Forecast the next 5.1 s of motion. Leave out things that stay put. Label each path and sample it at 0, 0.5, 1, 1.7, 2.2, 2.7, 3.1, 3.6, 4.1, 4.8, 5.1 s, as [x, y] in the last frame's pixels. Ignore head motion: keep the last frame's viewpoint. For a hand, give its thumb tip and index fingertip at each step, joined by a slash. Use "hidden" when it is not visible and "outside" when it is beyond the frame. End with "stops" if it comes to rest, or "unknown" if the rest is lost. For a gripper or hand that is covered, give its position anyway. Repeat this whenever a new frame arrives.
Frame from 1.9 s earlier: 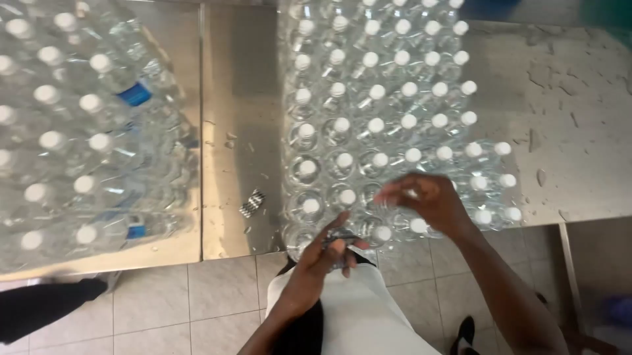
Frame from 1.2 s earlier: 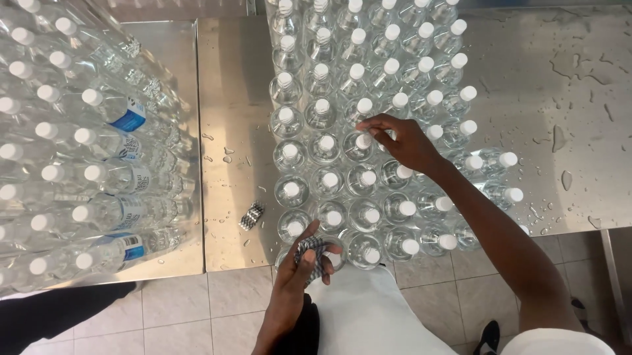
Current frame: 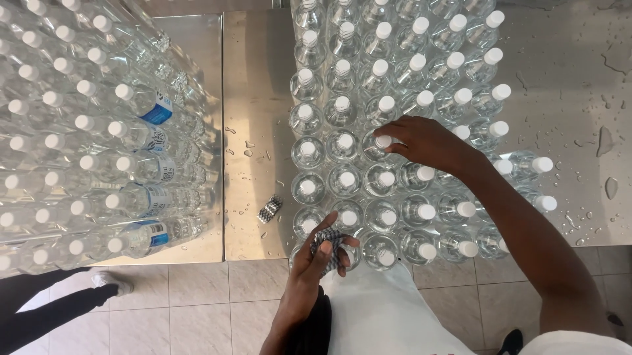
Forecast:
stack of patterned plastic cap seals: [328, 247] [347, 236] [356, 251] [320, 259] [326, 256] [324, 254] [321, 254] [326, 253] [315, 256] [334, 249] [335, 252]
clear plastic cap seal: hidden hidden [364, 229] [385, 97] [390, 90] [386, 106] stops
left hand: [327, 244]/[334, 216] [339, 230]/[355, 205] [354, 241]/[372, 219] [313, 253]/[328, 226] [318, 249]/[333, 224] [317, 248]/[332, 222] [313, 248]/[329, 222] [318, 246]/[334, 222] [307, 251]/[324, 224] [330, 240]/[350, 231] [331, 243]/[345, 218]
right hand: [390, 149]/[376, 137] [380, 210]/[376, 198] [371, 232]/[364, 215] [390, 96]/[381, 92] [397, 93]/[389, 87] [390, 111]/[390, 105] [392, 111]/[392, 109] [397, 113]/[381, 99] [393, 114]/[374, 105] [338, 247]/[321, 229] [347, 236]/[333, 216]

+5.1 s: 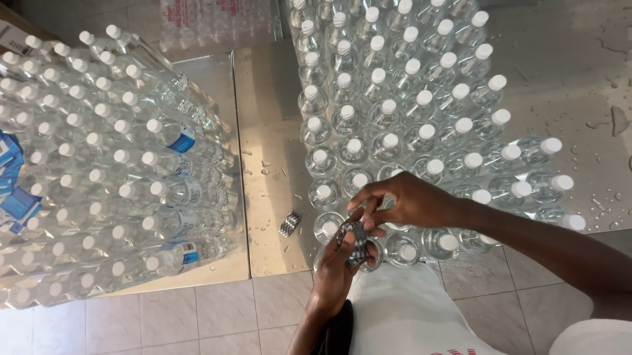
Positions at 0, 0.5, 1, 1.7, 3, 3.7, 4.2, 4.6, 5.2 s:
stack of patterned plastic cap seals: [355, 243] [330, 250] [328, 246] [326, 246] [323, 253] [321, 256] stops
clear plastic cap seal: [355, 217] [373, 53] [375, 65] [377, 73] stops
left hand: [351, 232]/[362, 211] [321, 244]/[332, 220] [321, 240]/[331, 219] [319, 239]/[330, 219] [315, 247]/[327, 224] [315, 248]/[326, 226] [310, 252]/[322, 228] [312, 252]/[325, 228] [314, 252]/[328, 229]
right hand: [365, 225]/[350, 208] [374, 58]/[366, 51] [376, 65]/[371, 61] [379, 84]/[371, 66] [374, 94]/[374, 75] [388, 76]/[367, 80] [366, 89]/[362, 70] [377, 75]/[369, 75] [380, 79]/[366, 73]

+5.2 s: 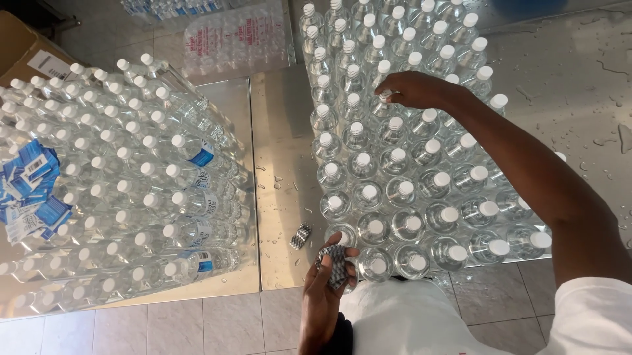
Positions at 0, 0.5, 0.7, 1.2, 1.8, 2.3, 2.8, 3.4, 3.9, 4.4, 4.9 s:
stack of patterned plastic cap seals: [335, 265] [330, 271] [329, 271] [358, 262] [364, 268] [328, 264] [330, 261] [338, 246] [338, 252] [337, 256] [332, 260]
clear plastic cap seal: hidden hidden hidden hidden [391, 221] [398, 43] [387, 48] [395, 65] [389, 67] [387, 71] [384, 69]
left hand: [327, 257]/[340, 237] [322, 263]/[337, 243] [321, 264]/[336, 242] [350, 252]/[364, 243] [363, 259]/[377, 238] [319, 257]/[330, 235] [322, 254]/[332, 235] [330, 238]/[340, 220] [320, 243]/[342, 223] [319, 247]/[342, 228] [312, 252]/[336, 232]
right hand: [389, 99]/[376, 94] [386, 103]/[377, 95] [388, 103]/[374, 76] [370, 277]/[351, 249] [399, 223]/[390, 212] [389, 48]/[389, 33] [389, 46]/[383, 43] [388, 73]/[387, 68] [389, 78]/[381, 66] [387, 84]/[376, 64] [387, 81]/[374, 67]

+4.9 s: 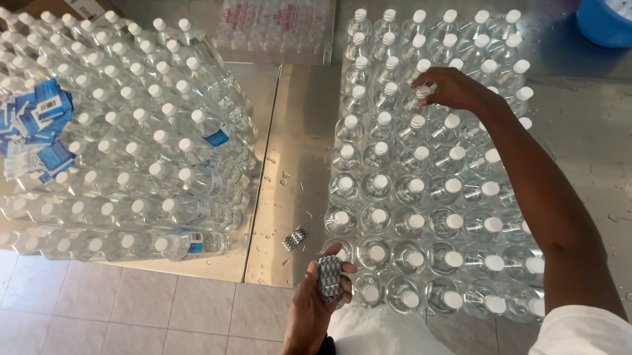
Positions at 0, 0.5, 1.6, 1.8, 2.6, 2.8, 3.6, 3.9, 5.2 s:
stack of patterned plastic cap seals: [330, 277] [324, 280] [322, 278] [327, 270] [354, 266] [344, 267] [336, 269] stops
clear plastic cap seal: hidden hidden hidden hidden [360, 232] [374, 144] [430, 56] [430, 57] [426, 62]
left hand: [312, 264]/[339, 249] [307, 267]/[333, 249] [306, 268]/[331, 248] [311, 262]/[334, 241] [344, 255]/[362, 239] [332, 258]/[350, 237] [322, 259]/[336, 241] [319, 261]/[334, 244] [318, 262]/[332, 244]
right hand: [422, 105]/[413, 88] [426, 102]/[415, 90] [428, 100]/[418, 72] [407, 113]/[398, 97] [366, 231]/[350, 209] [379, 148]/[368, 133] [426, 58]/[429, 53] [427, 59]/[431, 53] [427, 68]/[428, 66]

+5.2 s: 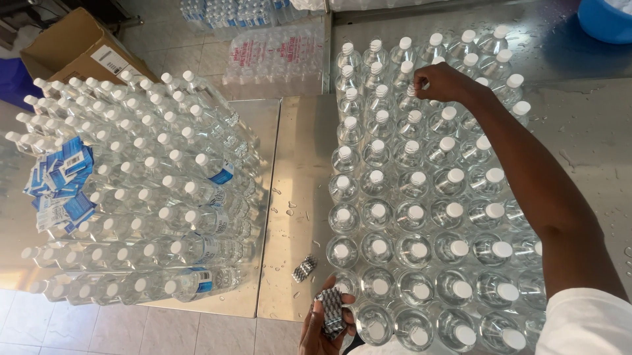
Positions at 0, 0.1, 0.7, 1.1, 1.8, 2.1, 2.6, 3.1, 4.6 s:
stack of patterned plastic cap seals: [332, 310] [331, 310] [327, 312] [325, 311] [324, 311] [319, 313] [323, 315] [324, 318] [352, 303]
left hand: [316, 302]/[333, 281] [314, 303]/[332, 282] [312, 306]/[328, 283] [309, 305]/[326, 282] [308, 304]/[326, 282] [304, 307]/[321, 284] [307, 308]/[325, 285] [309, 312]/[326, 288] [344, 296]/[363, 287]
right hand: [416, 96]/[417, 93] [416, 94]/[417, 92] [418, 96]/[405, 90] [408, 97]/[408, 84] [424, 92]/[407, 91] [424, 91]/[406, 88] [402, 96]/[411, 84] [418, 98]/[402, 93] [355, 292]/[345, 281]

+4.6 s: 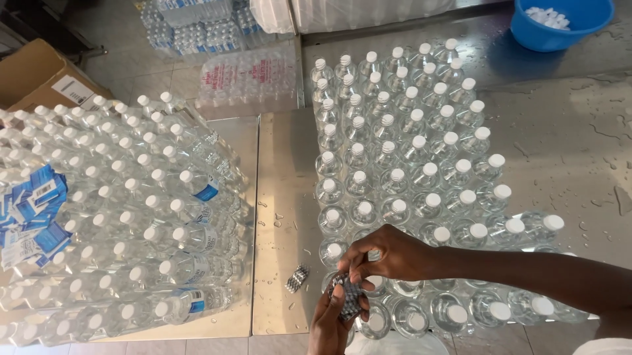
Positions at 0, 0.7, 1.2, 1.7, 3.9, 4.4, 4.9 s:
stack of patterned plastic cap seals: [348, 295] [306, 325] [312, 316] [311, 318] hidden hidden [329, 295]
clear plastic cap seal: [345, 276] [373, 62] [374, 75] [372, 76] stops
left hand: [339, 288]/[356, 279] [292, 320]/[301, 297] [299, 312]/[308, 291] [299, 312]/[307, 290] unknown
right hand: [351, 278]/[340, 269] [380, 58]/[367, 58] [372, 78]/[375, 75] [375, 81]/[365, 60] [370, 56]/[363, 47] [366, 60]/[368, 37] [387, 75]/[384, 57]

